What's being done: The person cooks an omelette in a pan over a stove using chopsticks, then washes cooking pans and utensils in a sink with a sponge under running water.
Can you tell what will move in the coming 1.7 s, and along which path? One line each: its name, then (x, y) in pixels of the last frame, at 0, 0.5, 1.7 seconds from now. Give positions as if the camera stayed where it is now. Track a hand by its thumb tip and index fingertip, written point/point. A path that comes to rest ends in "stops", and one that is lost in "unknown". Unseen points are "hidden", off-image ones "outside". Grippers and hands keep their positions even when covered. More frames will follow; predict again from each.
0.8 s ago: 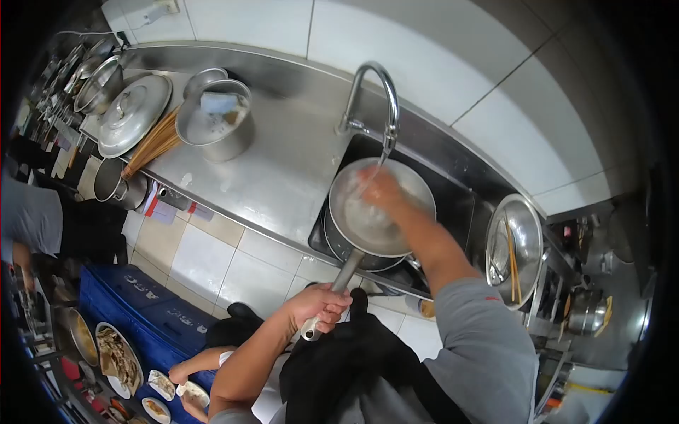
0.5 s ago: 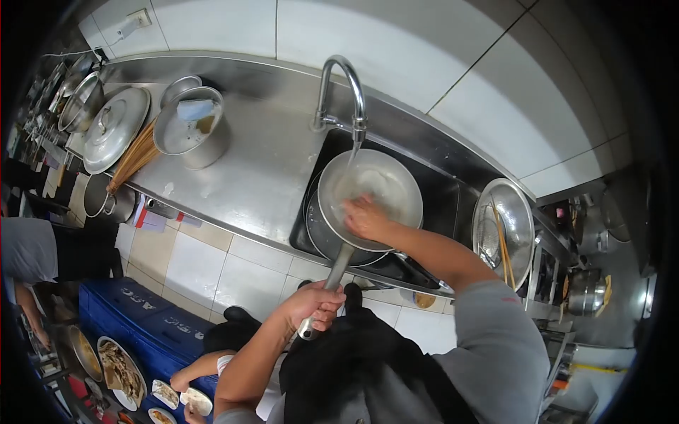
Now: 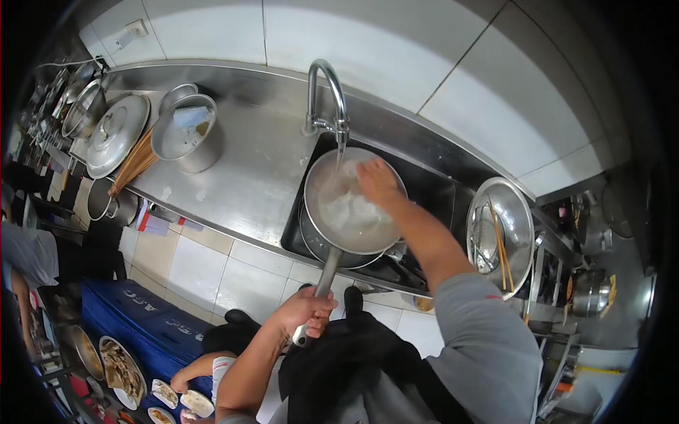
silver frying pan with long handle: (355, 201) (352, 191) (379, 204)
left hand: (337, 303)/(328, 300) (332, 296)/(325, 294) (313, 298)/(306, 299)
right hand: (355, 183)/(357, 173) (367, 231)/(368, 228) (366, 250)/(364, 247)

